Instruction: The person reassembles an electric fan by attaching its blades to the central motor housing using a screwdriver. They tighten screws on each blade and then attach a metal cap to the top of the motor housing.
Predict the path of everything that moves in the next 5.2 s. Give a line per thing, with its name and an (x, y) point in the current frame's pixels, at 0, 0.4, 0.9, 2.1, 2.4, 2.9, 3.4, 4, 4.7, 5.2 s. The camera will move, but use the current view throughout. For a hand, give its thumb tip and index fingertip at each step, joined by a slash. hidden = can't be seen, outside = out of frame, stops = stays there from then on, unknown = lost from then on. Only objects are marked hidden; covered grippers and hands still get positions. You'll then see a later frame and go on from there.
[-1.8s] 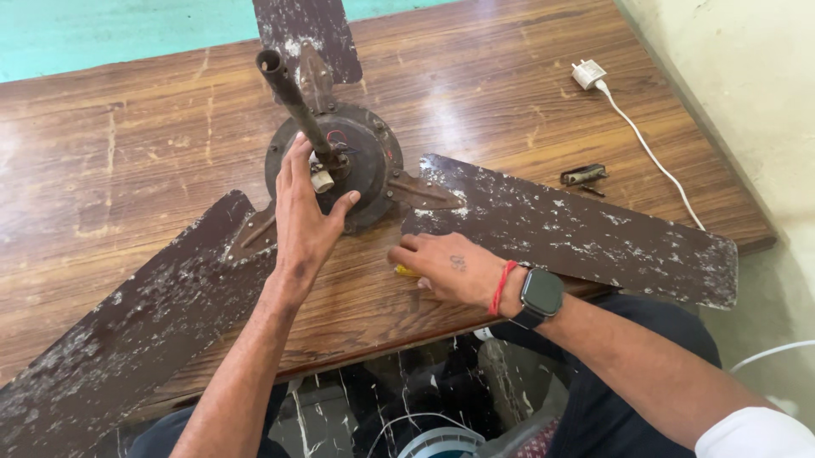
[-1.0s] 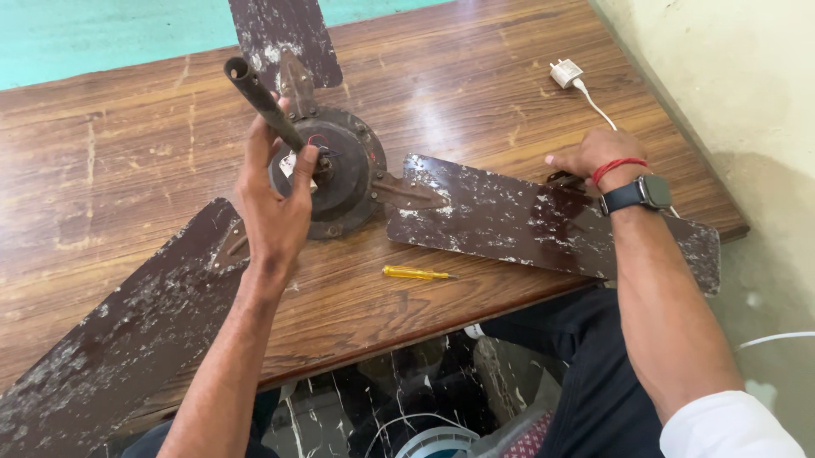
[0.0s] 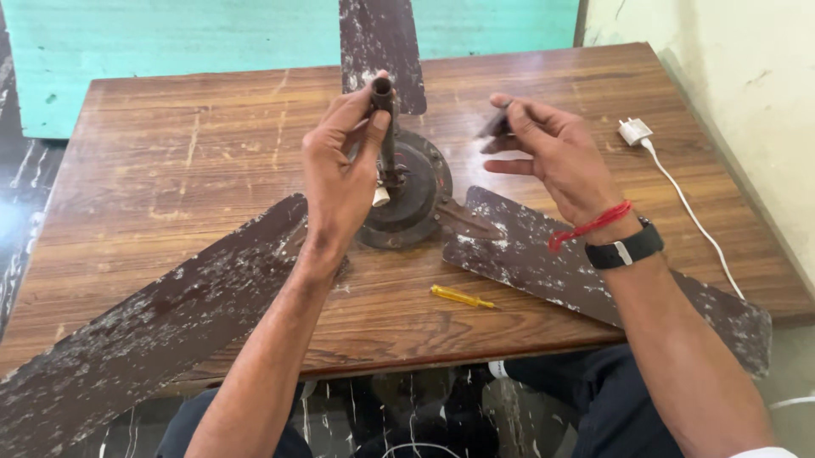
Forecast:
brown three-blade ceiling fan with downrod: (395, 182) (390, 183) (390, 186) (387, 187) (388, 186) (393, 183) (393, 183) (391, 183) (404, 181) (412, 179)
dark metal shackle bracket: (499, 127) (446, 60) (382, 50) (360, 62) (362, 66) (371, 70) (376, 71) (374, 72) (394, 75) (407, 83)
small metal bolt: (626, 238) (626, 238) (626, 238) (626, 238) (626, 238) (626, 238) (626, 238) (613, 218) (432, 86) (444, 92)
left hand: (383, 119)/(384, 87) (381, 118)/(372, 70) (383, 113)/(369, 59) (382, 114)/(370, 66) (387, 113)/(370, 67) (384, 115)/(373, 78) (376, 109)/(368, 74) (381, 112)/(371, 78) (394, 106)/(381, 67) (397, 106)/(386, 72)
right hand: (515, 111)/(494, 101) (456, 72)/(479, 32) (399, 73)/(421, 21) (384, 94)/(395, 34) (389, 92)/(395, 37) (458, 62)/(449, 33) (611, 216)/(624, 207) (600, 213)/(601, 203) (441, 81)/(448, 66) (443, 94)/(450, 78)

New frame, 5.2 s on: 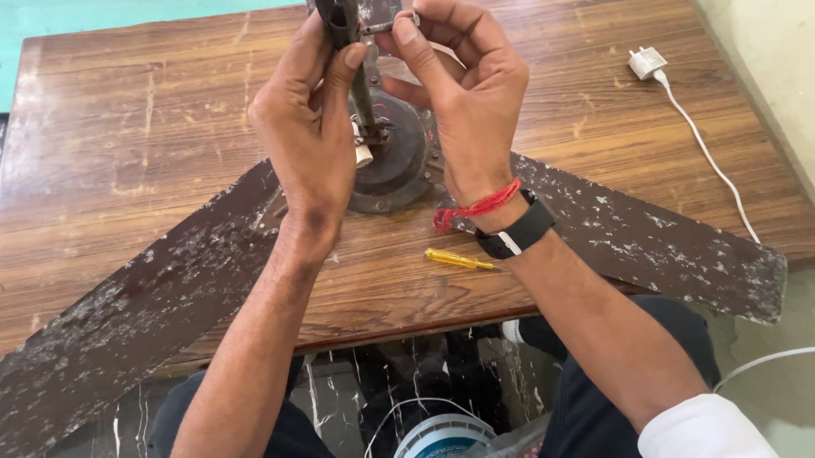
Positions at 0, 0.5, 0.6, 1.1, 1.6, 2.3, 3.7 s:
brown three-blade ceiling fan with downrod: (379, 146) (381, 147) (380, 148) (380, 147) (379, 146) (362, 149) (349, 155)
dark metal shackle bracket: (341, 15) (345, 21) (344, 23) (343, 23) (345, 23) (339, 12) outside
small metal bolt: (388, 24) (384, 27) (382, 29) (381, 31) (374, 29) (318, 41) (241, 50)
left hand: (353, 53)/(334, 7) (355, 52)/(333, 4) (356, 53)/(334, 2) (353, 51)/(337, 5) (355, 48)/(340, 11) (351, 51)/(348, 10) (322, 47)/(335, 22)
right hand: (408, 33)/(415, 11) (410, 36)/(418, 18) (409, 37)/(417, 20) (408, 36)/(413, 22) (399, 40)/(412, 27) (383, 48)/(389, 27) (353, 55)/(354, 32)

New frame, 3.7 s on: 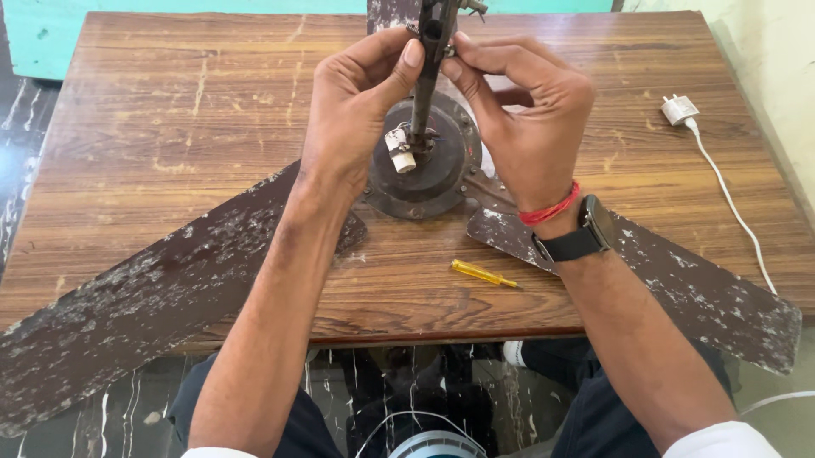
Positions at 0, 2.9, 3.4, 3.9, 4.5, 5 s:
brown three-blade ceiling fan with downrod: (422, 154) hidden hidden (410, 144) (437, 142) (433, 142)
yellow screwdriver: (485, 275) (455, 269) (456, 271) (463, 272) (469, 233) (482, 229)
dark metal shackle bracket: (439, 13) hidden hidden hidden (450, 8) (458, 22)
right hand: (451, 63)/(457, 43) (456, 280)/(453, 256) (459, 279)/(473, 239) (463, 279)/(467, 266) (463, 237)/(452, 203) (460, 219)/(468, 209)

